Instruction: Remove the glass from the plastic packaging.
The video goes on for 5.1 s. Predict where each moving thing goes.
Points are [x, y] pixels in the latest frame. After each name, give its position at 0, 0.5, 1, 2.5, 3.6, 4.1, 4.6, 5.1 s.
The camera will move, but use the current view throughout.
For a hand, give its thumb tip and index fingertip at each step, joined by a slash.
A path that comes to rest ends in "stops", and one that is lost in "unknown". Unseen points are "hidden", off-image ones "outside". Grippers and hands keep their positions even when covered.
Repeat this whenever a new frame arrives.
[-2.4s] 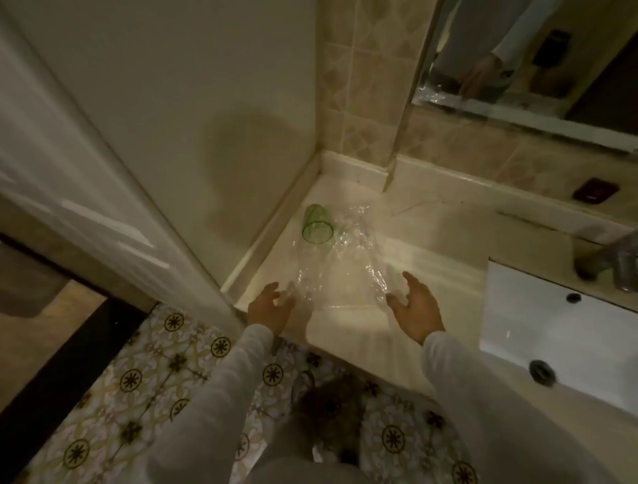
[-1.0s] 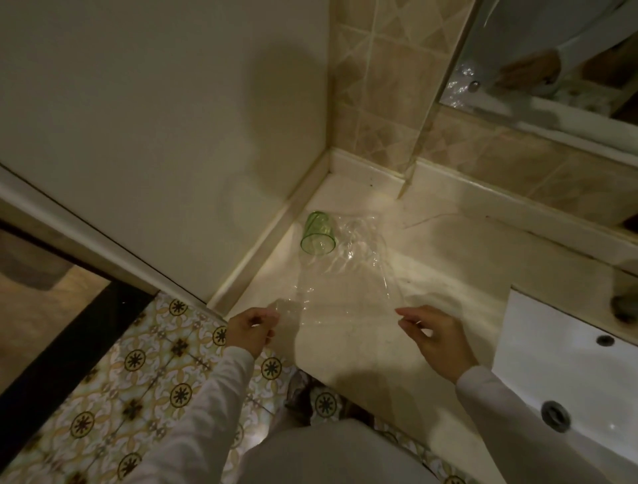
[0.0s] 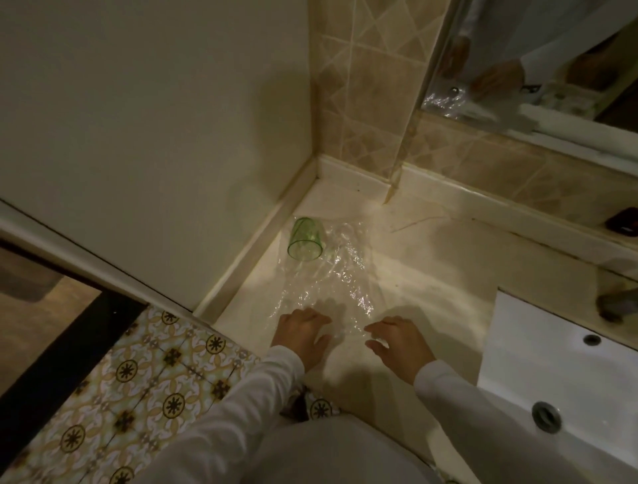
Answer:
clear plastic bag: [327, 279] [330, 283] [330, 282] [324, 287] [369, 292] [365, 297] [365, 284] [338, 260]
green drinking glass: [305, 239] [305, 239] [305, 239] [305, 239] [314, 270] [319, 269] [312, 283] [312, 315]
clear drinking glass: [339, 247] [339, 247] [339, 247] [339, 247] hidden hidden hidden [333, 275]
left hand: [329, 334]/[329, 317] [331, 331]/[330, 323] [330, 335]/[330, 320] [278, 344]/[281, 341] [391, 378]/[400, 373] [375, 240]/[375, 224] [358, 243]/[355, 235] [314, 275]/[301, 274]
right hand: [370, 345]/[367, 330] [380, 344]/[374, 339] [354, 352]/[354, 333] [366, 338]/[362, 331] [440, 341]/[448, 342] [337, 376]/[330, 380] [353, 302]/[349, 301] [322, 278]/[337, 285]

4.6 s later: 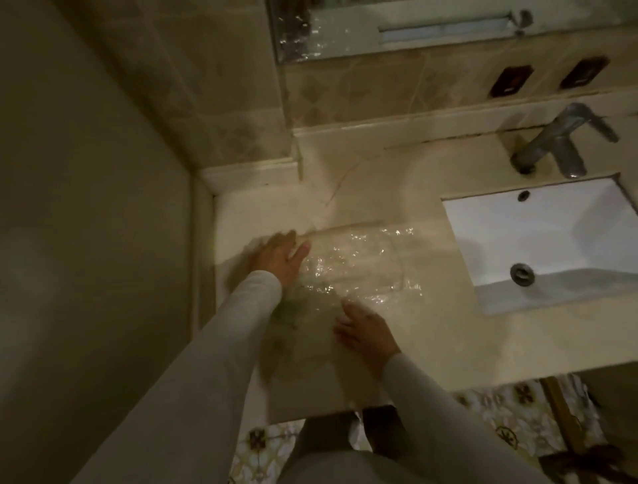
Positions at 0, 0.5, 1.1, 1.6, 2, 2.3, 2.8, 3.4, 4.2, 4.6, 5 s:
clear plastic bag: [339, 279] [300, 276] [294, 276] [288, 263] [300, 279] [303, 278] [291, 273] [284, 281] [282, 290] [276, 286] [278, 284]
green drinking glass: [289, 314] [311, 347] [312, 353] [303, 340] [302, 334] [304, 335] [297, 330] [303, 341] stops
clear drinking glass: hidden [300, 291] [289, 293] [283, 256] [291, 218] [294, 214] [280, 212] [266, 238] [273, 241] [352, 222] [375, 234]
left hand: [306, 244]/[296, 235] [286, 307]/[270, 312] [296, 316]/[274, 315] [289, 290]/[272, 293] [287, 219]/[265, 215] [290, 208]/[279, 204] [264, 213]/[271, 207] [227, 238]/[259, 231] [241, 244]/[262, 249] [227, 240]/[242, 238] [219, 242]/[232, 240]
right hand: [341, 306]/[337, 308] [300, 309]/[315, 299] [299, 316]/[311, 305] [295, 292]/[312, 288] [302, 229]/[323, 223] [293, 213]/[306, 205] [276, 218]/[290, 218] [323, 234]/[313, 223] [293, 232]/[287, 231] [354, 227]/[355, 232] [370, 248]/[371, 249]

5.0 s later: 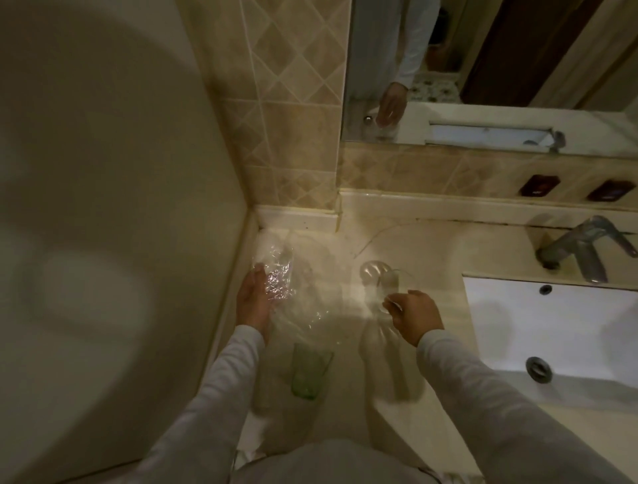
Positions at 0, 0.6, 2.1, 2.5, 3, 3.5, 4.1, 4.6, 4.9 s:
clear plastic bag: [299, 314] [293, 318] [298, 238] [296, 218] [290, 229] [292, 233] [301, 242] [309, 243] [318, 248]
green drinking glass: [311, 371] [311, 371] [309, 295] [327, 277] [315, 295] [311, 292] [303, 280] [310, 276] [320, 273]
clear drinking glass: [394, 290] [395, 288] [382, 281] stops
left hand: [261, 266]/[269, 267] [267, 269]/[257, 263] [289, 293]/[302, 285] [290, 277]/[304, 282] [311, 247]/[300, 229] [312, 250]/[300, 235] [289, 232]/[301, 231] [321, 250]/[300, 224] [331, 255]/[306, 227]
right hand: [387, 302]/[387, 304] [376, 308]/[384, 286] [288, 314]/[311, 276] [299, 319]/[316, 272] [298, 339]/[307, 273] [293, 337]/[305, 279] [295, 325]/[293, 321] [320, 292]/[322, 249] [303, 319]/[306, 266]

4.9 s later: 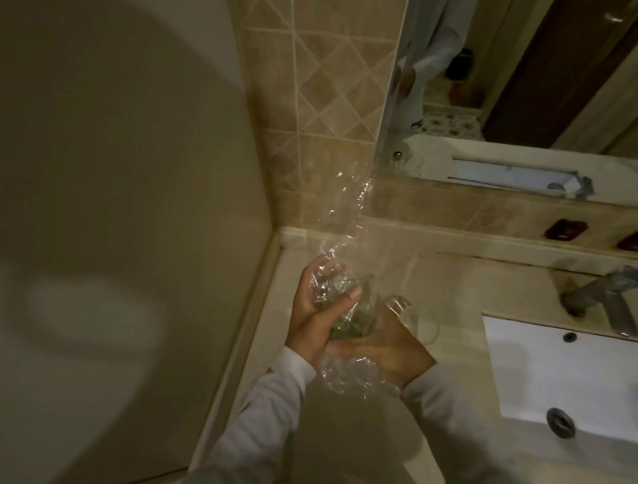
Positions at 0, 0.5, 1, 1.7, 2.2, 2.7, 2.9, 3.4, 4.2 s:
clear plastic bag: [347, 279] [353, 295] [346, 306] [346, 331] [351, 344] [341, 351] [344, 353] [351, 358] [350, 356]
green drinking glass: [350, 306] [345, 301] [338, 304] [345, 295] [335, 283] [351, 305] [359, 304] [376, 300] [359, 262]
left hand: [361, 290]/[336, 257] [322, 252]/[336, 248] [336, 270]/[334, 251] [309, 246]/[333, 250] [317, 257]/[319, 255] [314, 254]/[327, 251] [312, 261]/[294, 213] [342, 273]/[366, 258] [360, 236]/[358, 241]
right hand: [326, 349]/[331, 295] [325, 344]/[327, 331] [329, 341]/[325, 305] [315, 348]/[313, 310] [327, 349]/[321, 309] [324, 325]/[333, 299] [338, 319]/[338, 298] [361, 300]/[350, 280] [341, 327]/[349, 301]

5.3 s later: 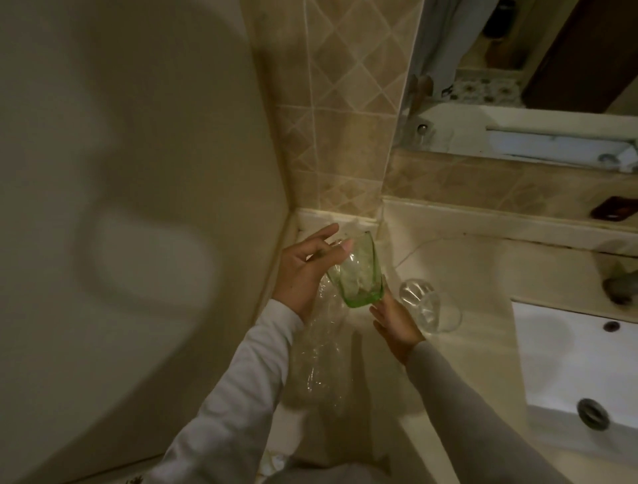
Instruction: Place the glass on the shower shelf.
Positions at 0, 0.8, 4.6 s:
green drinking glass: [354, 269] [389, 292] outside
clear drinking glass: [439, 313] [461, 301] outside
left hand: [350, 248]/[345, 258] [374, 257]/[398, 269] outside
right hand: [375, 280]/[372, 281] [434, 327]/[468, 290] outside/[298, 388]

